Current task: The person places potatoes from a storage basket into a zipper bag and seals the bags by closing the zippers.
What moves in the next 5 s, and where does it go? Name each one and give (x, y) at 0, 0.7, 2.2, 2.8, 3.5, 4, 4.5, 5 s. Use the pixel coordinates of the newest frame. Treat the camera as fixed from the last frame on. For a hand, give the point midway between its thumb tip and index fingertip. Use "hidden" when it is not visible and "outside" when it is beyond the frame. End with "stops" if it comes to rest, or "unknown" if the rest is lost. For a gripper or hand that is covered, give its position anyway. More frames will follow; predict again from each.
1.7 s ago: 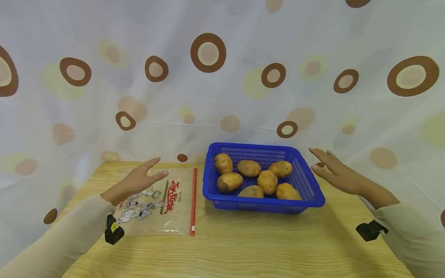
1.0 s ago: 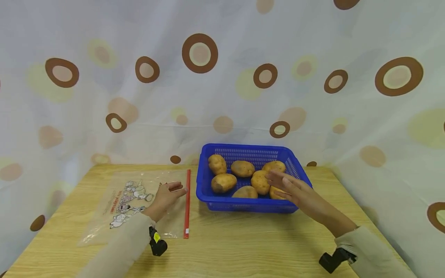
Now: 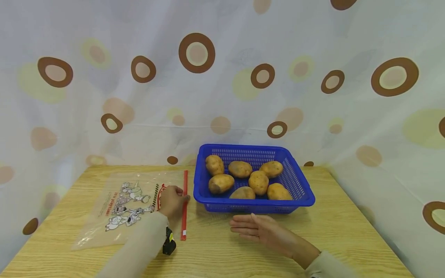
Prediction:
clear zipper bag with red zip: (137, 205) (137, 206) (137, 201) (140, 201) (148, 206) (151, 207) (156, 203) (160, 194)
left hand: (192, 193) (190, 193) (174, 175) (177, 168) (185, 171) (188, 170) (186, 165) (171, 159)
right hand: (246, 214) (238, 225) (237, 203) (222, 177) (194, 169) (191, 168) (195, 165) (201, 160)

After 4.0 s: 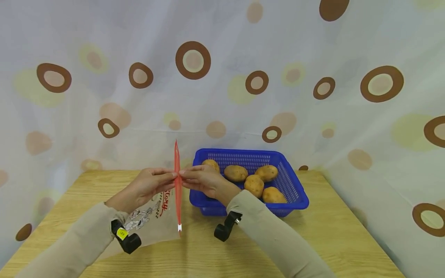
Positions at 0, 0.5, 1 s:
clear zipper bag with red zip: (147, 210) (152, 206) (156, 197)
left hand: (184, 173) (182, 169) (168, 163)
right hand: (187, 171) (191, 168) (197, 163)

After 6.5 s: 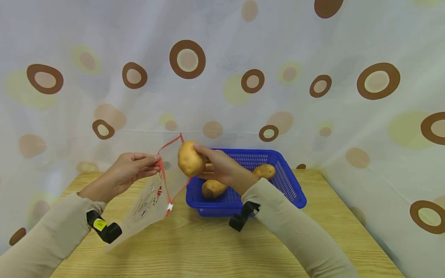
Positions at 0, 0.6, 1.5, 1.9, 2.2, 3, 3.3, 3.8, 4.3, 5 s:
left hand: (167, 158) (168, 158) (165, 156) (158, 153) (149, 147) (154, 150) (155, 151) stops
right hand: (200, 150) (198, 155) (198, 165) (198, 171) (199, 165) (212, 166) (214, 172) (213, 180) (217, 188) (219, 181)

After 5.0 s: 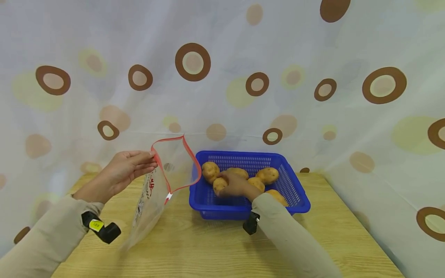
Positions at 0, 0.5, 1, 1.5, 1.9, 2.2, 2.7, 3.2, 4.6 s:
oval potato with a dark end: (222, 185) (222, 164) (205, 154) (189, 166) (186, 167) (185, 166) (182, 167) (183, 170) (159, 198)
right hand: (222, 184) (222, 162) (206, 151) (190, 166) (188, 168) (186, 167) (184, 168) (184, 170) (228, 155)

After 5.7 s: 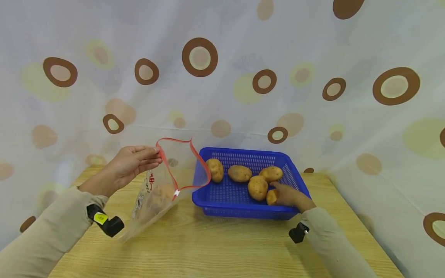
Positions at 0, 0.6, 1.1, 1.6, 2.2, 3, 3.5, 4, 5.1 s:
large golden oval potato: (276, 197) (274, 192) (268, 183) (253, 172) (238, 165) (208, 159) (196, 164) (195, 166) (161, 190)
right hand: (273, 192) (272, 188) (267, 175) (253, 164) (239, 156) (211, 150) (198, 156) (197, 159) (212, 178)

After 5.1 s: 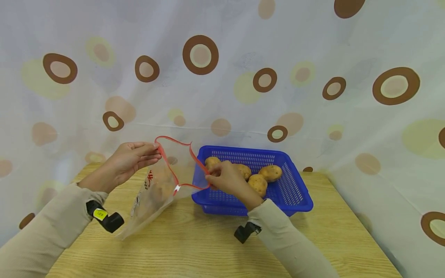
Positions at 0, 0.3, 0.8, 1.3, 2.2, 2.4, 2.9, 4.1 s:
round speckled potato: (257, 185) (257, 185) (257, 185) (257, 185) (257, 185) (256, 185) (256, 186) (231, 151)
left hand: (166, 146) (159, 140) (160, 144) (162, 145) (167, 150) stops
right hand: (211, 176) (209, 166) (212, 164) (247, 161) (259, 178) (261, 178) (259, 179) (235, 146)

